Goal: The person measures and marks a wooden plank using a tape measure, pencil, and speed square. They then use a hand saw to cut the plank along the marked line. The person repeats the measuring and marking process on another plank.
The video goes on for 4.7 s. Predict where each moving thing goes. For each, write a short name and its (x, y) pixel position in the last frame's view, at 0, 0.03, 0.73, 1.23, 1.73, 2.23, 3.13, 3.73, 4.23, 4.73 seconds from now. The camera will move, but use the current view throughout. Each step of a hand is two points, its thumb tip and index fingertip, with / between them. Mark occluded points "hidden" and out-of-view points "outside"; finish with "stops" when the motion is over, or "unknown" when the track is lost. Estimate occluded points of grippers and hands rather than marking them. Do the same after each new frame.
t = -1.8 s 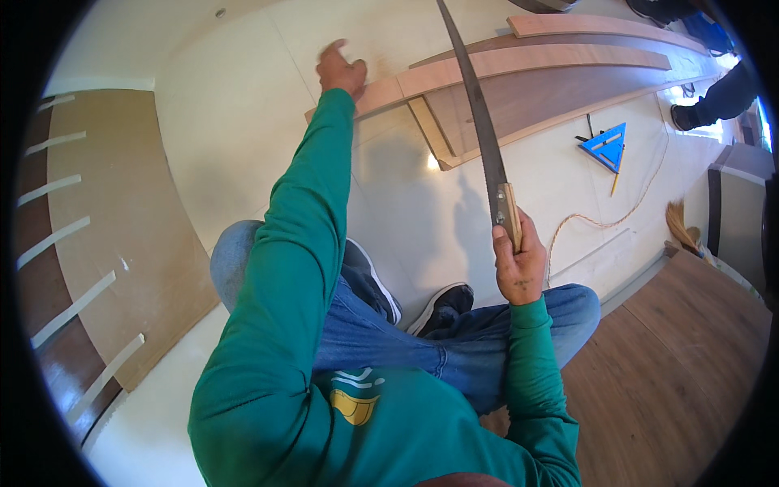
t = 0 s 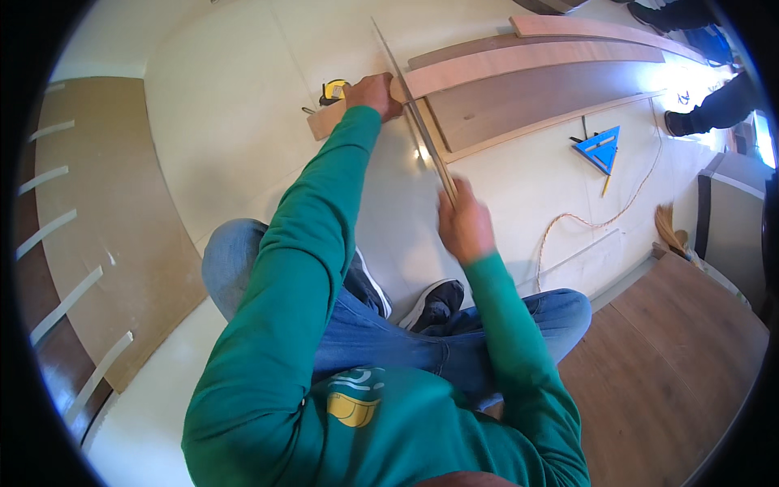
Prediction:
hand saw with wooden handle: (421, 128) (418, 111) (419, 135) (409, 136) (419, 143) (420, 134) (409, 83) (412, 112) (407, 101) (410, 97)
long narrow wooden plank: (499, 61) (507, 59) (504, 51) (528, 39) (503, 42) (506, 49) (515, 56) (501, 52) (506, 53) (512, 55)
left hand: (396, 108)/(387, 83) (399, 106)/(391, 81) (394, 105)/(386, 82) (384, 103)/(378, 73) (379, 101)/(372, 76) (386, 104)/(382, 83) (395, 107)/(390, 90) stops
right hand: (448, 212)/(457, 197) (443, 192)/(453, 180) (446, 217)/(455, 205) (434, 217)/(445, 203) (440, 227)/(448, 214) (441, 220)/(450, 204) (425, 160)/(435, 150) (436, 195)/(445, 180) (432, 175)/(440, 165) (431, 174)/(439, 164)

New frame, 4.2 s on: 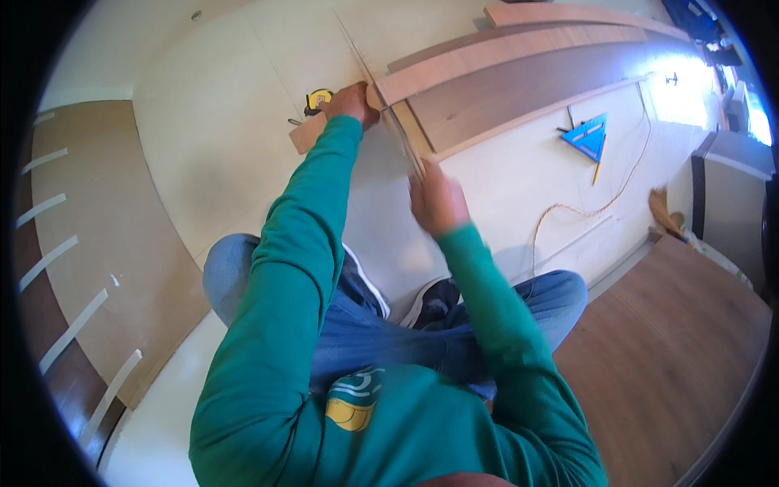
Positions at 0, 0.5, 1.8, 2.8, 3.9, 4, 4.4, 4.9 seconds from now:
hand saw with wooden handle: (386, 110) (388, 106) (407, 161) (411, 166) (396, 114) (387, 94) (393, 118) (401, 139)
right hand: (416, 182)/(424, 171) (415, 181)/(423, 170) (431, 226)/(437, 209) (438, 240)/(446, 224) (422, 190)/(432, 180) (411, 170)/(422, 162) (424, 194)/(433, 188) (429, 209)/(436, 200)

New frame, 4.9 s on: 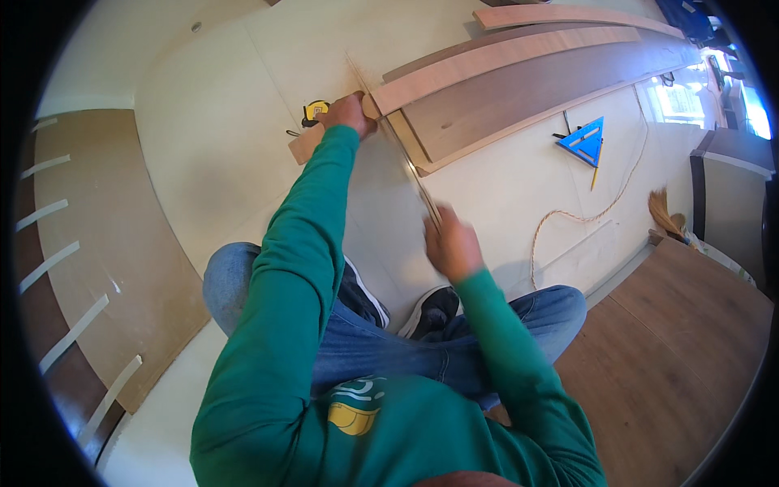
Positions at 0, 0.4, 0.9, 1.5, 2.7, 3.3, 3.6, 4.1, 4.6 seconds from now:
hand saw with wooden handle: (400, 149) (421, 193) (418, 190) (418, 190) (408, 163) (641, 146) (670, 195) (646, 172) (619, 128)
long narrow wooden plank: (475, 62) (476, 62) (477, 63) (475, 62) (482, 68) (505, 58) stops
short wooden offcut: hidden hidden hidden hidden (325, 145) (335, 86) (313, 66) (350, 58) (396, 52)
left hand: (375, 125)/(365, 103) (369, 126)/(360, 104) (370, 123)/(365, 101) (373, 126)/(363, 104) (381, 131)/(370, 106) (337, 91)/(320, 96) (312, 68)/(296, 68) outside outside
right hand: (428, 218)/(436, 209) (442, 264)/(449, 248) (443, 263)/(450, 250) (442, 258)/(450, 247) (441, 241)/(446, 227) (553, 194)/(547, 184) (579, 185)/(568, 183) (569, 162)/(561, 168) (541, 161)/(542, 161)

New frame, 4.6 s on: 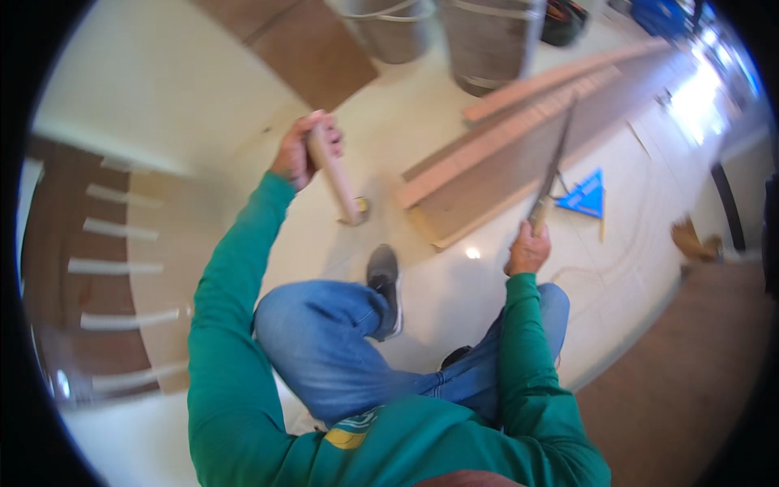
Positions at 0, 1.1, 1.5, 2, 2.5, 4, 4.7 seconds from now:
hand saw with wooden handle: (554, 164) (597, 329) (609, 303) (583, 282) stops
long narrow wooden plank: (505, 134) (505, 134) (505, 134) (505, 134) (505, 134) (505, 134) (474, 150)
short wooden offcut: (333, 173) (319, 283) (320, 270) (313, 294) (299, 284) stops
yellow and black tape measure: (359, 207) (359, 207) (359, 207) (359, 207) (359, 207) (424, 241) (478, 248)
left hand: (317, 122)/(324, 128) (335, 270)/(329, 274) (341, 258)/(327, 262) (311, 257)/(307, 269) (283, 265)/(276, 254) (421, 246)/(416, 221) (407, 201)/(399, 214)
right hand: (522, 221)/(525, 221) (559, 361)/(583, 361) (577, 353)/(591, 352) (573, 247)/(587, 241) (591, 228)/(610, 212) (426, 237)/(435, 215) (470, 226)/(469, 228)

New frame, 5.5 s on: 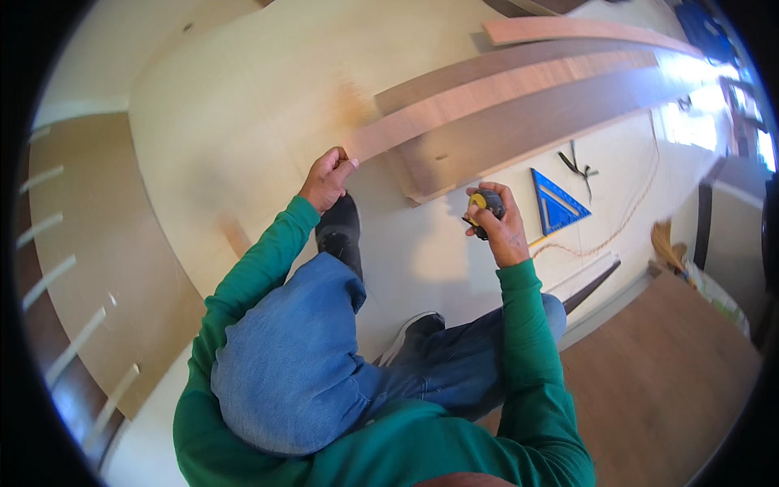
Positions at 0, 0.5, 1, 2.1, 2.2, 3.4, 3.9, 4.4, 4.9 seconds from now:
long narrow wooden plank: (487, 93) (437, 112) stops
yellow and black tape measure: (484, 209) (447, 205) (370, 206) (393, 184) (407, 172) (477, 92) stops
left hand: (354, 163)/(352, 165) (276, 212)/(275, 212) (338, 231)/(326, 186) (266, 203)/(269, 207) (267, 201)/(270, 206) (285, 176)/(291, 175) (284, 176)/(285, 173) (280, 177)/(280, 176) (284, 180)/(283, 181)
right hand: (473, 204)/(478, 188) (441, 187)/(422, 186) (353, 170)/(343, 189) (338, 204)/(345, 180) (354, 191)/(357, 169) (455, 96)/(457, 88) (458, 98)/(459, 90) stops

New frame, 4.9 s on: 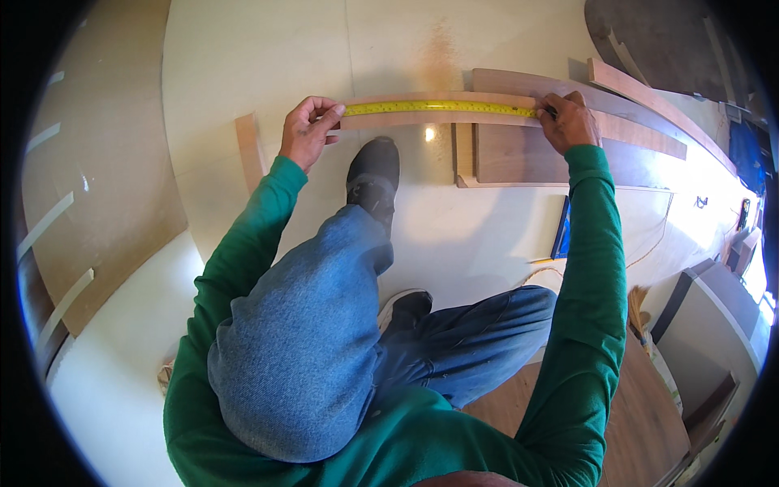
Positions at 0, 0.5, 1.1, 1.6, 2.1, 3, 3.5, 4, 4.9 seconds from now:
yellow and black tape measure: (549, 112) (552, 119) (549, 120) (540, 112) (557, 122) (562, 126) stops
yellow pencil: (540, 259) (540, 259) hidden hidden hidden (544, 269) (548, 211) (503, 154) (496, 151)
left hand: (341, 108)/(336, 108) (343, 117)/(337, 116) (462, 79)/(459, 59) (520, 119)/(531, 95) (519, 116)/(524, 104) (525, 125)/(531, 113) stops
right hand: (543, 114)/(543, 104) (546, 118)/(546, 111) (542, 115)/(541, 108) (534, 116)/(553, 98) (599, 228)/(598, 231) (533, 291)/(529, 297) (512, 189)/(518, 188) (474, 139)/(477, 130) (470, 136)/(475, 130)

